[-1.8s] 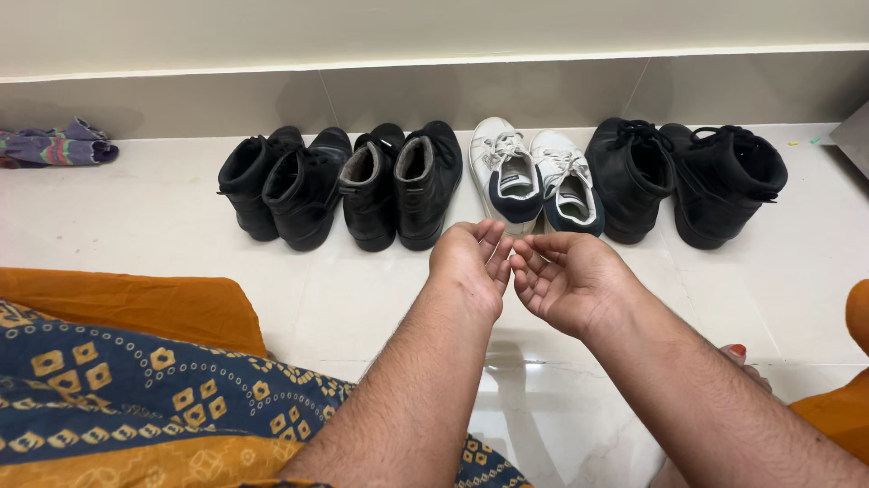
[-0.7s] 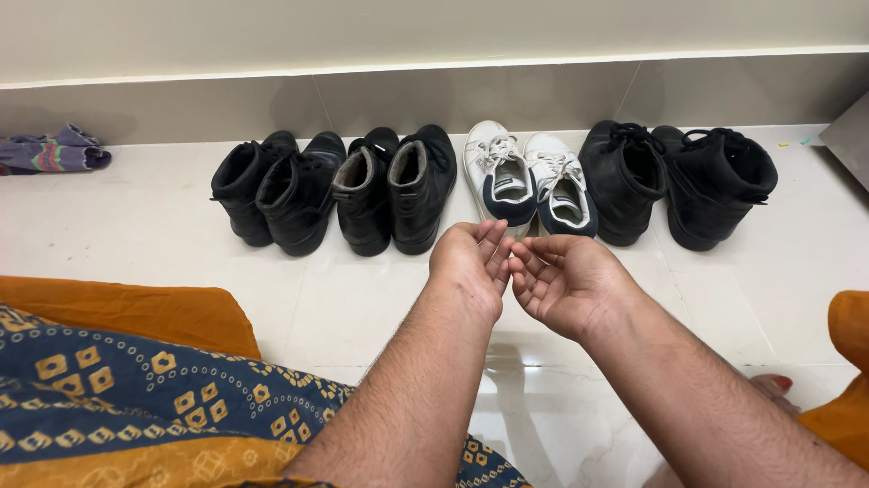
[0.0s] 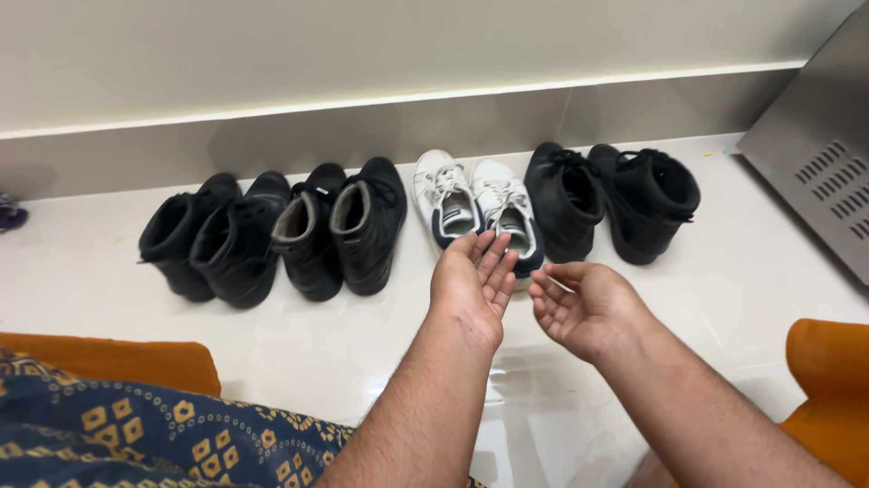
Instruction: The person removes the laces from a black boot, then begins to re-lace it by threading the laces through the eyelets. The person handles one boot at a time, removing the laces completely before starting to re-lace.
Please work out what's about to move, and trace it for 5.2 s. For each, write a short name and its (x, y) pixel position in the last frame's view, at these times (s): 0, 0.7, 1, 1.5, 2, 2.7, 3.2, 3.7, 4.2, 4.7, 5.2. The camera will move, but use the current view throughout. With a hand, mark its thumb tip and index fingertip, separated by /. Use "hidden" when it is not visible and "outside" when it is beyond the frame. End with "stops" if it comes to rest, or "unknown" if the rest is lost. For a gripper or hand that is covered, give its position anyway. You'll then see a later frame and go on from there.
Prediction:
black leather ankle boot: (646, 201) (637, 182) (637, 184) (645, 210) (626, 287) (504, 362) (437, 358) (434, 373) (436, 381) stops
black shoelace: (630, 160) (630, 160) (630, 160) (640, 169) (641, 244) (516, 340) (440, 332) (439, 326) (442, 336) (446, 339) (440, 331)
left hand: (470, 236)/(492, 234) (490, 179)/(504, 199) (499, 179)/(505, 199) (499, 183)/(507, 199) (459, 206)/(484, 210) (398, 270)/(433, 271) (363, 302)/(393, 301) (369, 329)/(394, 323) (408, 325)/(415, 314) (428, 326)/(415, 319) (412, 309)/(409, 295)
right hand: (555, 269)/(544, 270) (624, 201)/(632, 177) (626, 207)/(629, 192) (638, 229)/(637, 224) (602, 301)/(596, 298) (444, 401)/(439, 403) (391, 421)/(401, 419) (459, 315)/(452, 314) (428, 324)/(434, 328) (437, 314)/(436, 315) (437, 316)/(435, 313)

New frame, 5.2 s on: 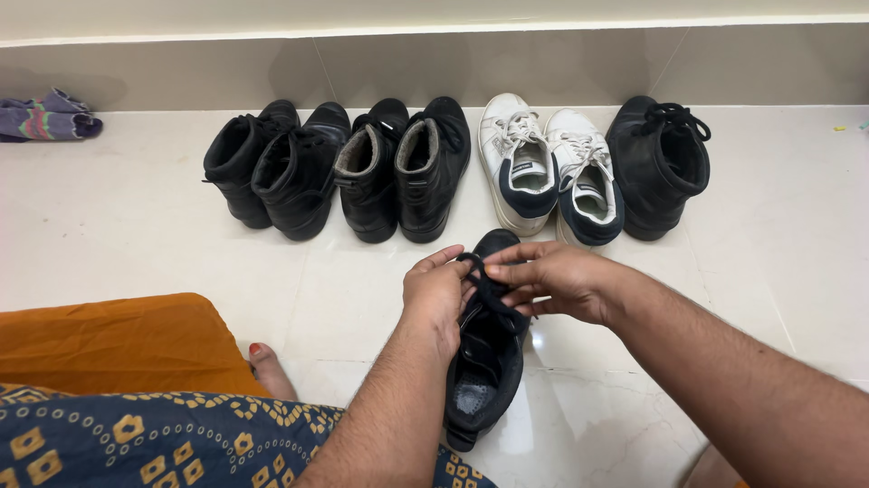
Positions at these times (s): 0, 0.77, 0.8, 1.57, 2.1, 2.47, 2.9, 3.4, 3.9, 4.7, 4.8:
black shoelace: (492, 290) (506, 288) (506, 288) (504, 296) (514, 292) (503, 290) (515, 274) (516, 265) (510, 281) (492, 284) (491, 287)
left hand: (467, 263)/(463, 249) (500, 278)/(489, 272) (496, 274)/(486, 270) (478, 268)/(482, 264) (503, 306)/(479, 272) (493, 295)/(471, 269) (488, 293)/(466, 267) (472, 289)/(452, 269) (476, 288)/(458, 269) (480, 284)/(464, 268) (481, 283)/(465, 266)
right hand: (493, 273)/(489, 271) (524, 223)/(517, 209) (526, 224)/(519, 210) (520, 268)/(515, 257) (524, 241)/(526, 236) (520, 264)/(511, 251) (568, 226)/(558, 214) (619, 206)/(615, 196) (573, 245)/(572, 246) (503, 273)/(530, 294) (501, 300)/(520, 304)

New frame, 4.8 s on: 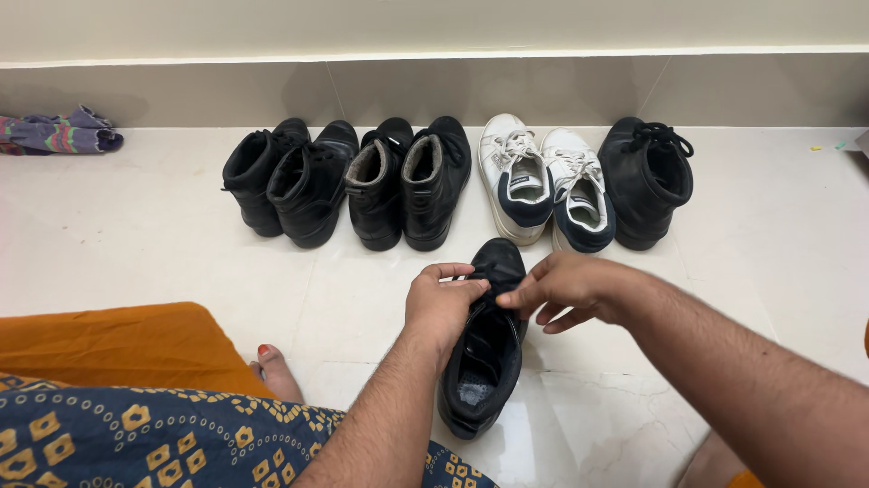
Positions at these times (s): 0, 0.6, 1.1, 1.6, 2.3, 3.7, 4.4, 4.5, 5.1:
black shoelace: (493, 290) (501, 284) (495, 286) (503, 268) (500, 253) (496, 306) (504, 311) (504, 310) (495, 307)
left hand: (483, 285)/(468, 271) (478, 279)/(463, 269) (477, 273)/(461, 257) (472, 262)/(454, 247) (465, 246)/(448, 236) (395, 231)/(374, 229) (404, 255)/(397, 256) (407, 259)/(406, 260) (468, 292)/(457, 297)
right hand: (502, 303)/(520, 307) (521, 301)/(521, 308) (521, 274)/(519, 278) (537, 252)/(535, 258) (564, 237)/(564, 242) (640, 250)/(643, 254) (645, 267)/(646, 275) (638, 270)/(638, 278) (497, 298)/(495, 298)

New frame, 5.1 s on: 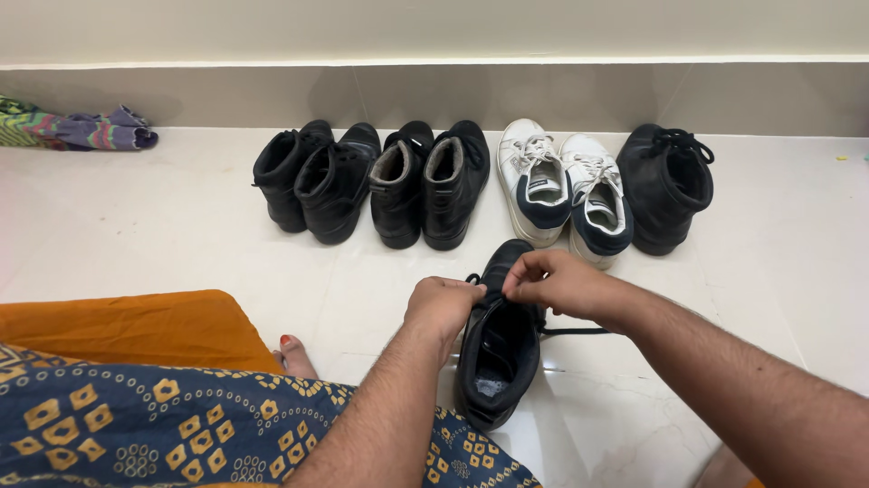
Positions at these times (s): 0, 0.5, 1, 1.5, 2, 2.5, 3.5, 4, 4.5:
black shoelace: (509, 305) (510, 299) (520, 296) (538, 317) (518, 304) (549, 293) (527, 302) (560, 294) (583, 319)
left hand: (483, 290)/(471, 295) (498, 319)/(461, 305) (490, 313)/(459, 305) (488, 311)/(465, 312) stops
right hand: (512, 296)/(510, 296) (508, 320)/(514, 305) (525, 295)/(532, 291) (551, 271)/(555, 276) (502, 317)/(506, 296) (568, 276)/(576, 278) (499, 309)/(504, 300) (575, 258)/(581, 264) (634, 302)/(650, 317)

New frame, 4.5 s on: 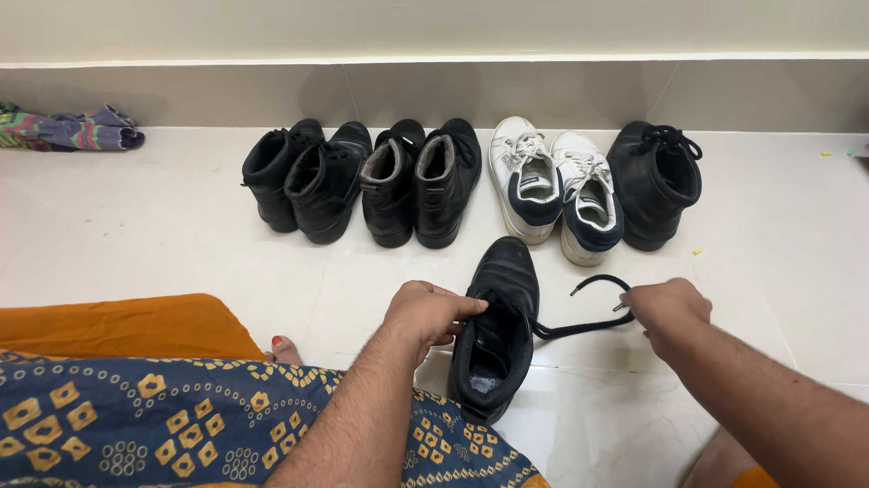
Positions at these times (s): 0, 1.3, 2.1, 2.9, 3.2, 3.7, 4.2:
black shoelace: (577, 317) (508, 311) (478, 290) (503, 302) (478, 285) (499, 295) (505, 299)
left hand: (482, 309)/(465, 309) (504, 326)/(501, 316) (437, 298)/(442, 276) (506, 304)/(495, 297) (464, 269)/(453, 269) (481, 282)/(470, 273) (503, 298)/(494, 294)
right hand: (627, 300)/(644, 314) (520, 334)/(543, 335) stops

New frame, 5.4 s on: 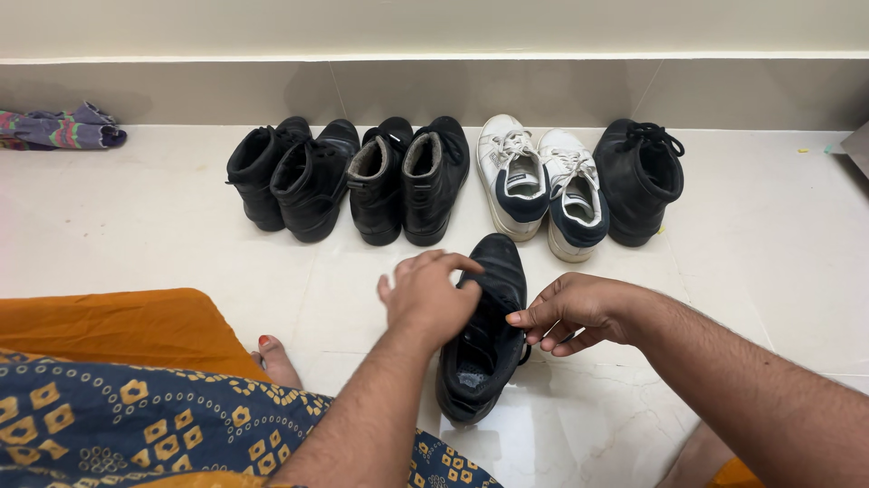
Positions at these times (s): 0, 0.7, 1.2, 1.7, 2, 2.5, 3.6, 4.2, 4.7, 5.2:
black shoelace: (489, 294) (494, 297) (439, 301) (489, 292) (489, 292) (488, 303) (414, 336) (481, 284) (472, 295) (412, 334)
left hand: (470, 292)/(476, 277) (487, 301)/(484, 293) (398, 289)/(398, 280) (472, 284)/(452, 287) (483, 296)/(465, 284) (471, 293)/(478, 291) (505, 328)/(500, 317) (455, 270)/(452, 271) (443, 268)/(433, 258) (496, 330)/(501, 312)
right hand: (510, 321)/(534, 331) (510, 320)/(533, 331) (511, 318)/(533, 329) (501, 303)/(528, 323) (498, 280)/(518, 283) (513, 316)/(525, 301) (522, 322)/(535, 309) stops

